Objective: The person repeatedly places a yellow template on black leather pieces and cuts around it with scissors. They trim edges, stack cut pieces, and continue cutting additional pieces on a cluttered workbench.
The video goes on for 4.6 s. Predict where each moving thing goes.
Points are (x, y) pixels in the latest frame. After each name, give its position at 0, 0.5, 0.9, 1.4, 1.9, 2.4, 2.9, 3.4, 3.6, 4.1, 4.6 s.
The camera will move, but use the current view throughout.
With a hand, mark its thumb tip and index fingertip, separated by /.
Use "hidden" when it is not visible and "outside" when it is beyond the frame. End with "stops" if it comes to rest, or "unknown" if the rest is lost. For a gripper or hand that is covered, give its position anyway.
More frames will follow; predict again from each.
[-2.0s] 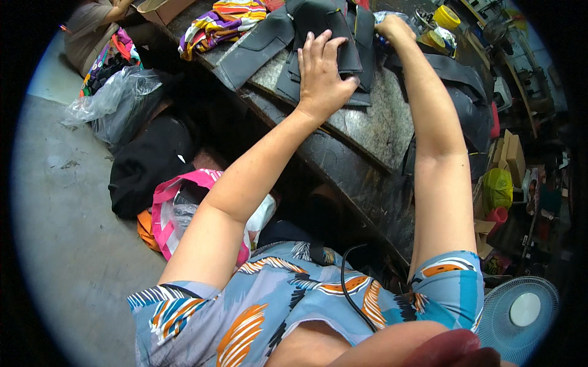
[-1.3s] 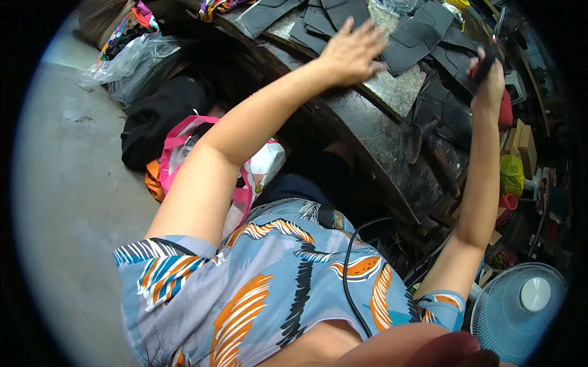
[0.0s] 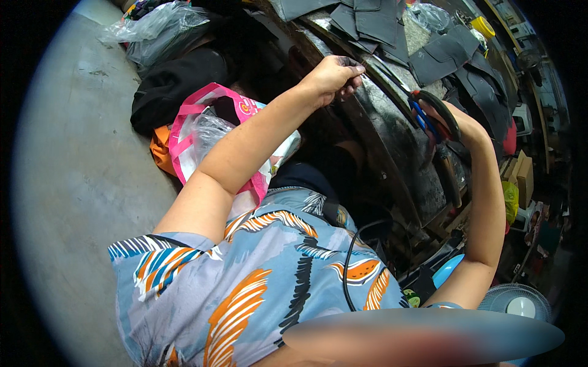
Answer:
scissors with blue and red-black handles: (418, 101) (418, 92) (444, 94) (458, 107) (491, 113) (494, 124) (454, 52) (428, 16) (434, 21) stops
black leather piece: (443, 55) (443, 55) (443, 55) (443, 55) (443, 55) (454, 52) outside outside outside outside hidden
black leather piece: (492, 67) (492, 67) (492, 67) (492, 67) (492, 67) (492, 67) (492, 67) (492, 67) (492, 67) (516, 42) outside
left hand: (363, 67)/(361, 74) (361, 76)/(358, 80) (342, 87)/(342, 68) (312, 79)/(303, 61) (394, 82)/(399, 62) (455, 53)/(455, 25) (381, 11)/outside (381, 11)/outside (380, 10)/outside (382, 10)/outside outside
right hand: (418, 99)/(415, 111) (420, 101)/(430, 101) (445, 99)/(440, 105) (456, 107)/(443, 114) (478, 115)/(465, 113) (490, 131)/(470, 117) (441, 63)/(443, 63) (421, 25)/(426, 23) (472, 54)/(473, 40) (526, 61)/(526, 49) (396, 15)/outside

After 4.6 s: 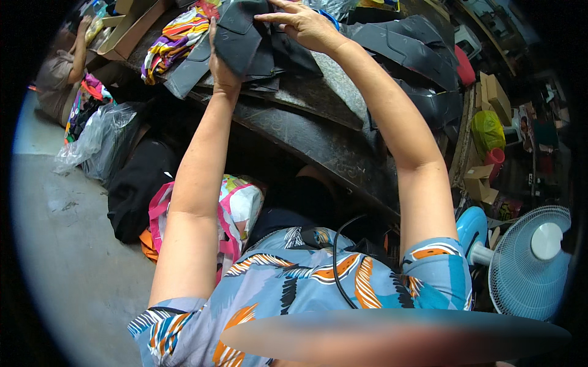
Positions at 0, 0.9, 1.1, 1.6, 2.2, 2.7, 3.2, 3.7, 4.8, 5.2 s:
scissors with blue and red-black handles: (327, 18) (327, 18) (327, 18) (318, 17) (315, 24) (379, 138) (386, 166) (387, 176) (395, 175) (386, 175)
black leather piece: (241, 35) (255, 32) (265, 22) (253, 23) (273, 32) (324, 96) (322, 95) (316, 100) (323, 90) (320, 96)
left hand: (222, 37)/(216, 25) (219, 39)/(210, 25) (277, 49)/(258, 28) (275, 51)/(267, 18) (290, 40)/(284, 16) (329, 123)/(345, 91) (335, 120)/(332, 115) (342, 120)/(351, 106) (334, 105)/(334, 92) (328, 106)/(324, 97)
right hand: (282, 30)/(258, 17) (408, 71)/(408, 69) (338, 24)/(339, 20) (320, 14)/(329, 15) (309, 36)/(316, 33) (373, 153)/(370, 137) (385, 178)/(377, 168) (405, 172)/(376, 178) (411, 174)/(379, 176) (402, 176)/(370, 179)

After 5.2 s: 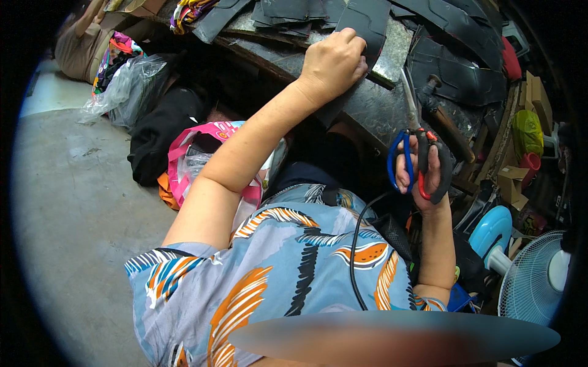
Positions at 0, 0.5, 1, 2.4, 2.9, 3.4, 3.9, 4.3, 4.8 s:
scissors with blue and red-black handles: (417, 134) (398, 114) (394, 120) (465, 123) (461, 120) (463, 121) (464, 119) (429, 140) (430, 143)
black leather piece: (355, 48) (348, 48) (347, 51) (365, 14) outside (282, 6) stops
black leather piece: (455, 20) (455, 20) (455, 20) (455, 20) (455, 20) (457, 20) (404, 66) stops
left hand: (362, 58)/(359, 48) (361, 56)/(355, 49) (359, 50)/(352, 42) (370, 49)/outside outside (453, 20)/(455, 19) (392, 81)/(392, 79) (396, 60)/(394, 58) (396, 53)/(393, 59)
right hand: (436, 144)/(401, 142) (420, 117)/(384, 128) (422, 122)/(379, 135) (469, 139)/(450, 119) (463, 134)/(443, 118) (468, 134)/(443, 116) (470, 133)/(445, 115) (455, 147)/(415, 148) (455, 151)/(413, 153)

